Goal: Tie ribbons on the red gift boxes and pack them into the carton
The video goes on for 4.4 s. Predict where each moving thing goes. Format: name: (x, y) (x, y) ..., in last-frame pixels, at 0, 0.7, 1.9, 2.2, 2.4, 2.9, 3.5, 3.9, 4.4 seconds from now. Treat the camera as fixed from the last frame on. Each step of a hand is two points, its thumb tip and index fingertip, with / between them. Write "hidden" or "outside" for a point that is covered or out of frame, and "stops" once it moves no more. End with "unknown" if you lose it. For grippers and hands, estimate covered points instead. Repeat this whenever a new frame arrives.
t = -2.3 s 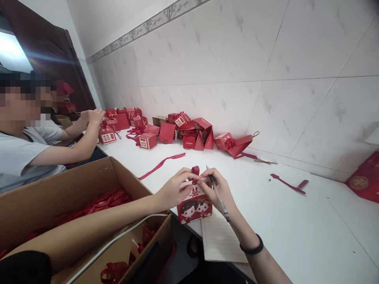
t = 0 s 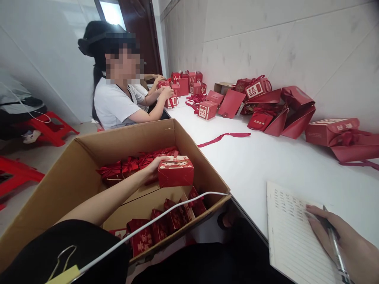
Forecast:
red gift box with cartoon couple: (176, 171) (186, 192) (195, 198) stops
clear pen with black cap: (335, 245) (333, 244) (334, 244) (335, 245) (334, 243) (328, 239) (335, 244) outside outside
left hand: (171, 160)/(177, 161) (188, 169)/(191, 170) (200, 176)/(194, 191) (200, 187)/(192, 193) (201, 190)/(192, 193) (196, 170)/(188, 170) (297, 196)/(288, 189) (290, 196)/(283, 188) (288, 197)/(283, 189)
right hand: (305, 221)/(308, 212) (309, 220)/(309, 213) (309, 220)/(307, 212) (309, 220)/(307, 213) (308, 220)/(306, 212) (310, 214)/(304, 208) (317, 213)/(307, 206) (363, 212)/(352, 224) (331, 221)/(352, 239)

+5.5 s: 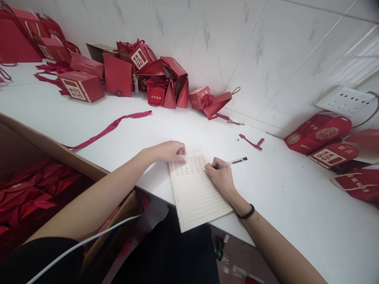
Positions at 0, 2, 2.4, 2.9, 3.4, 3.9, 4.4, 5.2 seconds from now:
red gift box with wedding illustration and red loop: (170, 93) (166, 98) (140, 134) (143, 167) (142, 169) (144, 172) stops
clear pen with black cap: (229, 163) (200, 171) (205, 185) (164, 169) (154, 164) (154, 168) (156, 167) (159, 165)
left hand: (185, 163)/(183, 158) (159, 92)/(161, 94) (122, 120)/(109, 117) (133, 141)/(129, 143) (138, 142)/(148, 128) (141, 140)/(150, 129) (140, 140)/(149, 129) (141, 144)/(149, 131)
right hand: (208, 167)/(217, 171) (193, 165)/(198, 174) (197, 165)/(201, 175) (153, 144)/(153, 132) (150, 145)/(146, 137) (152, 145)/(148, 136) (154, 144)/(150, 135) (154, 143)/(148, 139)

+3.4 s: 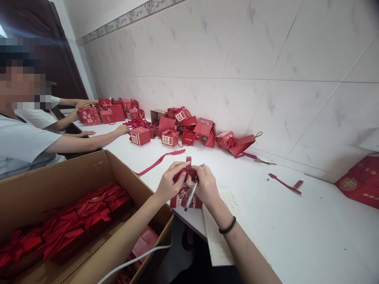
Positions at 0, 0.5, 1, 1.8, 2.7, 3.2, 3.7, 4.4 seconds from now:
red gift box with wedding illustration and red loop: (187, 192) (189, 194) (188, 194) (188, 194) (187, 192) (188, 195) (188, 193) (69, 250)
clear pen with black cap: (194, 189) (194, 192) (195, 192) (198, 191) (197, 189) (197, 192) (200, 195) (245, 210)
left hand: (184, 172)/(192, 163) (187, 171)/(192, 163) (186, 170)/(192, 163) (186, 173)/(192, 165) (186, 172)/(192, 165) (186, 173)/(191, 166) (183, 191)/(185, 170) (86, 202)/(92, 200)
right hand: (192, 175)/(189, 169) (193, 174)/(191, 168) (195, 174)/(192, 168) (195, 174)/(190, 170) (194, 173)/(190, 170) (196, 174)/(190, 171) (197, 177)/(193, 166) (231, 201)/(232, 200)

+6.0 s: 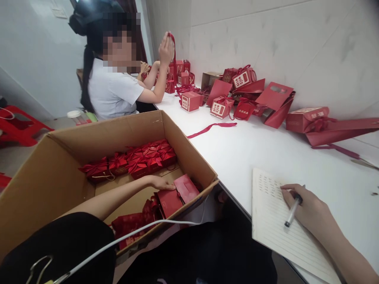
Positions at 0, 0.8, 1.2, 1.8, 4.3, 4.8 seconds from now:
clear pen with black cap: (294, 207) (341, 215) (375, 229) (358, 223) hidden (377, 127)
right hand: (282, 193)/(281, 192) (321, 185)/(308, 189) (324, 193)/(325, 207) (314, 200)/(328, 216) unknown

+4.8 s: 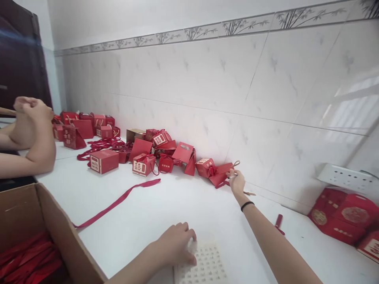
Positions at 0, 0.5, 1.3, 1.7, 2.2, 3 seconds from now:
red window gift box with gold loop: (221, 174) (234, 169) (203, 252) (204, 247) (220, 267) (217, 272)
clear pen with black cap: (233, 174) (243, 171) (244, 269) (219, 279) outside (251, 283)
left hand: (194, 267)/(196, 243) (194, 256)/(195, 241) (201, 223)/(201, 221) (193, 233)/(204, 223) (200, 231)/(205, 216) (209, 245)/(226, 234)
right hand: (229, 165)/(229, 171) (245, 164)/(243, 168) (224, 228)/(221, 233) (202, 255)/(220, 221) (245, 240)/(238, 241) (235, 239)/(237, 244)

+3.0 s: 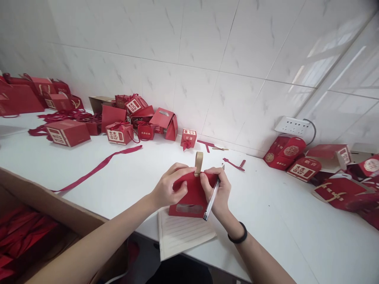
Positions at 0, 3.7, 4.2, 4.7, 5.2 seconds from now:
red window gift box with gold loop: (191, 195) outside hidden hidden hidden
clear pen with black cap: (214, 194) hidden (208, 195) (204, 197) (208, 195)
left hand: (185, 180)/(197, 169) outside outside outside (173, 179)/(172, 180)

